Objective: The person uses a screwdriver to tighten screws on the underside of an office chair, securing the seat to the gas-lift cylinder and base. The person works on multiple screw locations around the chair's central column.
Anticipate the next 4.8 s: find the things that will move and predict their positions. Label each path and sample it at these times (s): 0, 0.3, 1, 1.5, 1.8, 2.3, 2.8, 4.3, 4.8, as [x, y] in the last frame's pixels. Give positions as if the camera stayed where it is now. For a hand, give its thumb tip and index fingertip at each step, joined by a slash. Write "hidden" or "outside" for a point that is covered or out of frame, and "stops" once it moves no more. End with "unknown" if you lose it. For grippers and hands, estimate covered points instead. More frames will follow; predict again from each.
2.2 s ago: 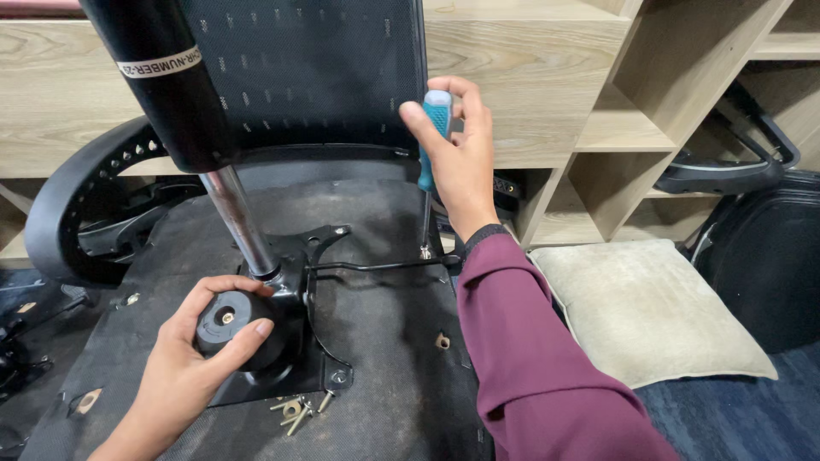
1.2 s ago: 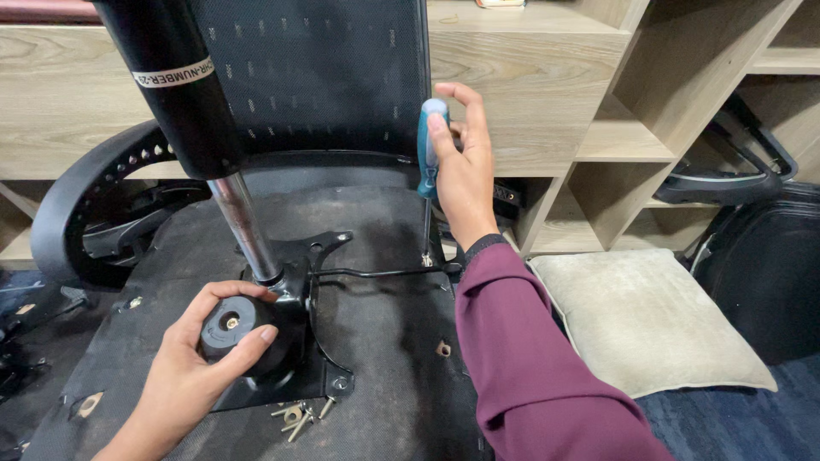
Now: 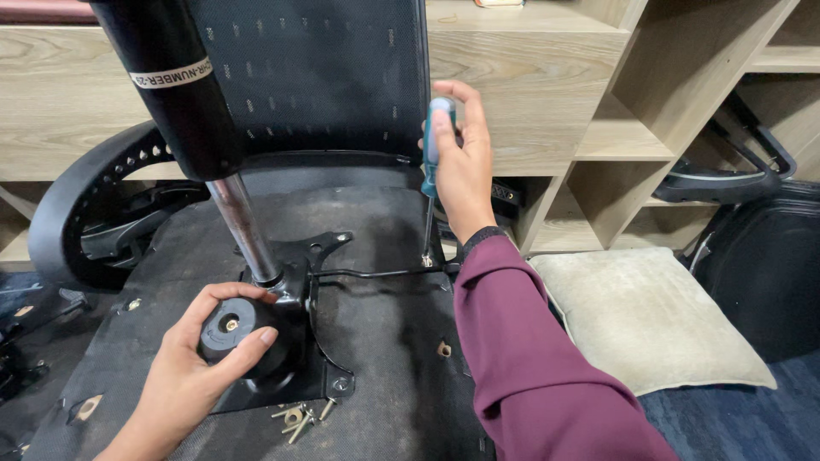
right hand: [432, 112]/[437, 84] [419, 127]/[439, 97] [434, 108]/[432, 87] [414, 122]/[438, 96] [427, 110]/[431, 87] [423, 126]/[447, 99] [421, 120]/[436, 101] [419, 119]/[429, 91] [428, 120]/[429, 88]

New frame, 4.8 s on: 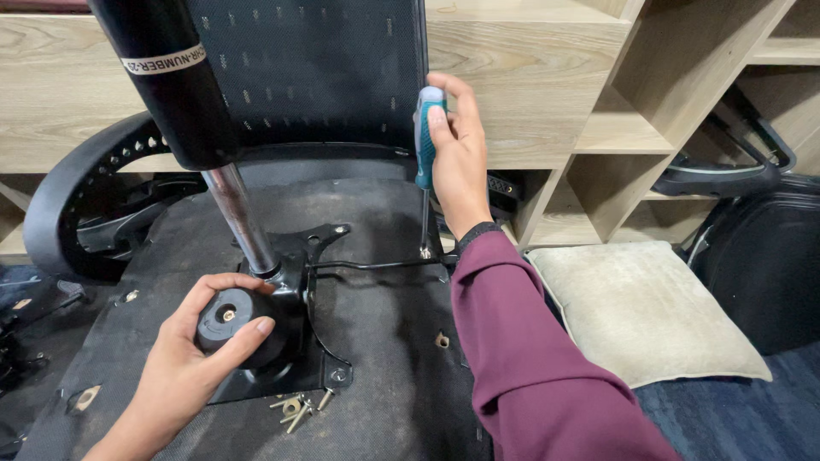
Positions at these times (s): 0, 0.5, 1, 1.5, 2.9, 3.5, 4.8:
teal and grey screwdriver: [425, 152] [428, 151] [435, 152] [429, 156] [430, 152] [423, 153] [401, 210]
right hand: [429, 109]/[430, 76] [431, 104]/[436, 78] [418, 115]/[444, 89] [417, 115]/[427, 85] [428, 97]/[441, 104] [417, 88]/[422, 91] [418, 229]/[418, 211]

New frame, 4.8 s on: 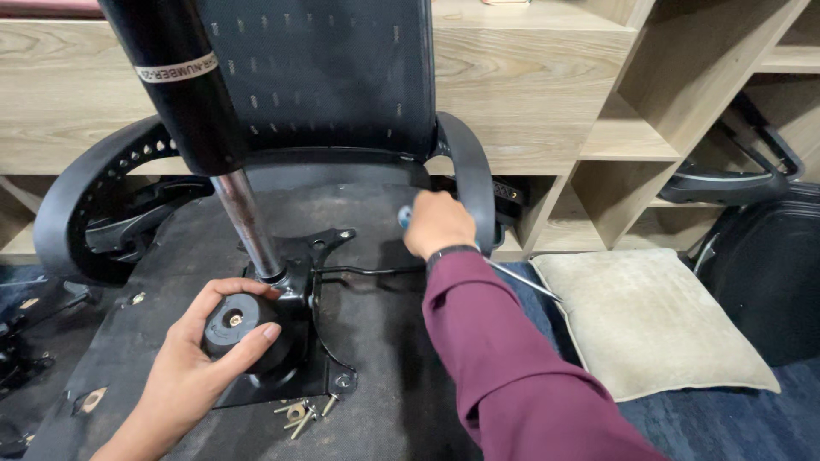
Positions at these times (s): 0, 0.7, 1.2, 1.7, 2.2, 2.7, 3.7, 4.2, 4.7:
teal and grey screwdriver: [406, 216] [410, 215] [387, 316] [357, 383] [384, 381] [506, 385] [195, 383] [154, 453] [217, 421]
silver screw: hidden hidden [357, 339] [294, 435] stops
left hand: [272, 331]/[266, 296] [272, 327]/[266, 292] [274, 399]/[237, 323] [293, 441]/[291, 405] outside/[342, 430] outside/[344, 454] outside/[139, 444] outside/[50, 448] [208, 425]/[193, 367]
right hand: [422, 235]/[423, 217] [421, 229]/[426, 213] [372, 347]/[381, 332] [344, 418]/[343, 383] [374, 413]/[386, 375] [476, 308]/[472, 310] [151, 417]/[148, 373] outside/[104, 394] [163, 425]/[186, 348]

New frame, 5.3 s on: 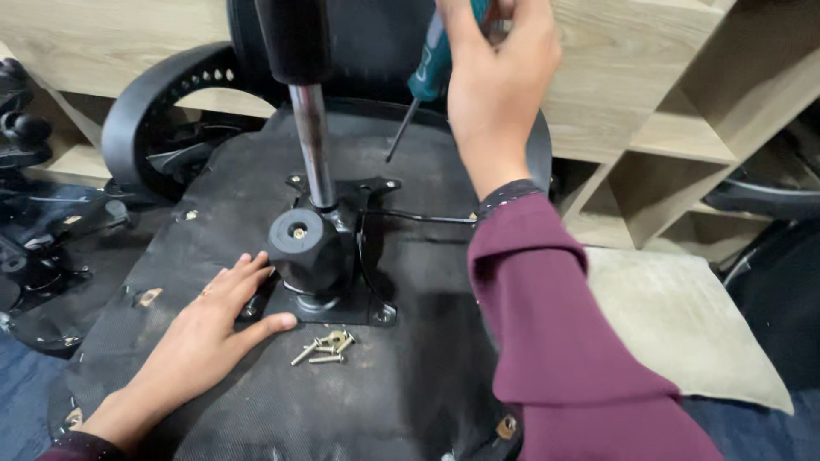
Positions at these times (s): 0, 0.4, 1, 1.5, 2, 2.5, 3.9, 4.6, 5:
teal and grey screwdriver: [432, 64] [409, 100] [401, 90] [400, 91] [391, 92] [399, 93] stops
right hand: outside/[475, 10] [400, 66]/[427, 45] [389, 61]/[410, 41] [391, 45]/[417, 26] [384, 42]/[394, 26] [391, 40]/[403, 26] [391, 33]/[403, 23] [401, 44]/[411, 18] [400, 46]/[411, 20]

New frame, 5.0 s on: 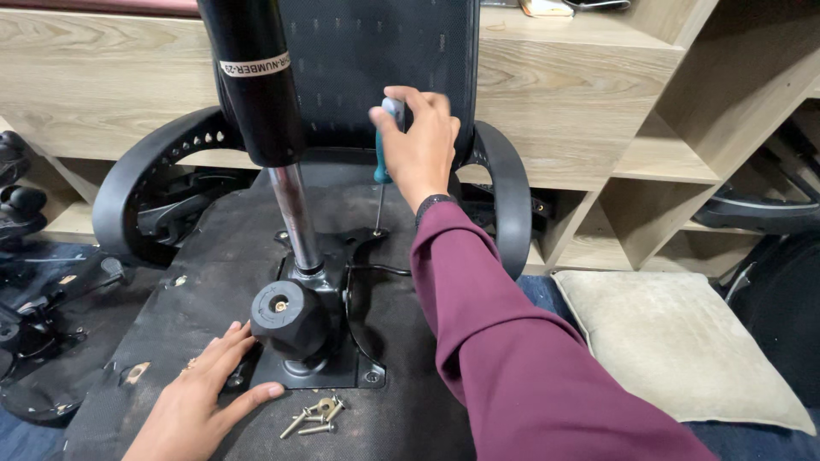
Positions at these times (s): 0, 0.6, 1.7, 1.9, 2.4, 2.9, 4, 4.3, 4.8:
right hand: [379, 116]/[389, 92] [380, 110]/[381, 87] [391, 106]/[390, 86] [375, 113]/[389, 99] [386, 102]/[389, 84] [372, 108]/[385, 88] [370, 111]/[381, 91] [378, 104]/[378, 81] [358, 111]/[367, 97]

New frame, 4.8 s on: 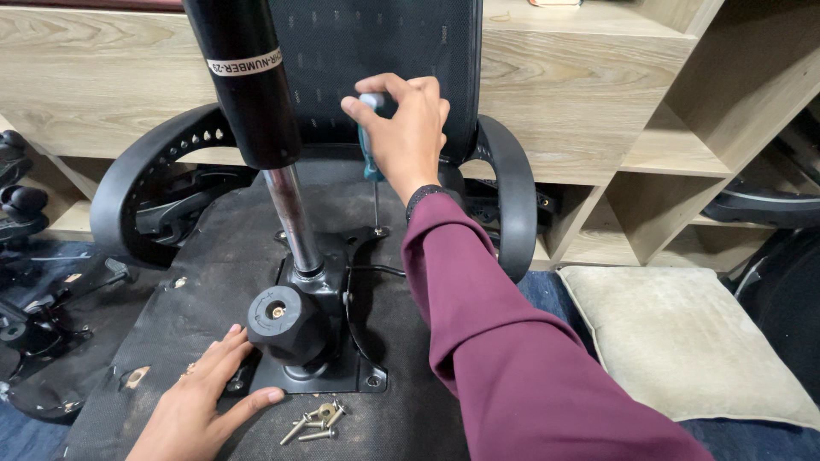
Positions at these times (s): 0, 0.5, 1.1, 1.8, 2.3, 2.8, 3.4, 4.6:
teal and grey screwdriver: [370, 154] [381, 151] [377, 151] [377, 148] [376, 152] [380, 149] [382, 150] [387, 150]
right hand: [355, 108]/[363, 93] [382, 107]/[377, 82] [359, 111]/[374, 88] [362, 102]/[371, 80] [365, 109]/[375, 93] [375, 93]/[372, 73] [370, 102]/[384, 89] [376, 100]/[390, 86]

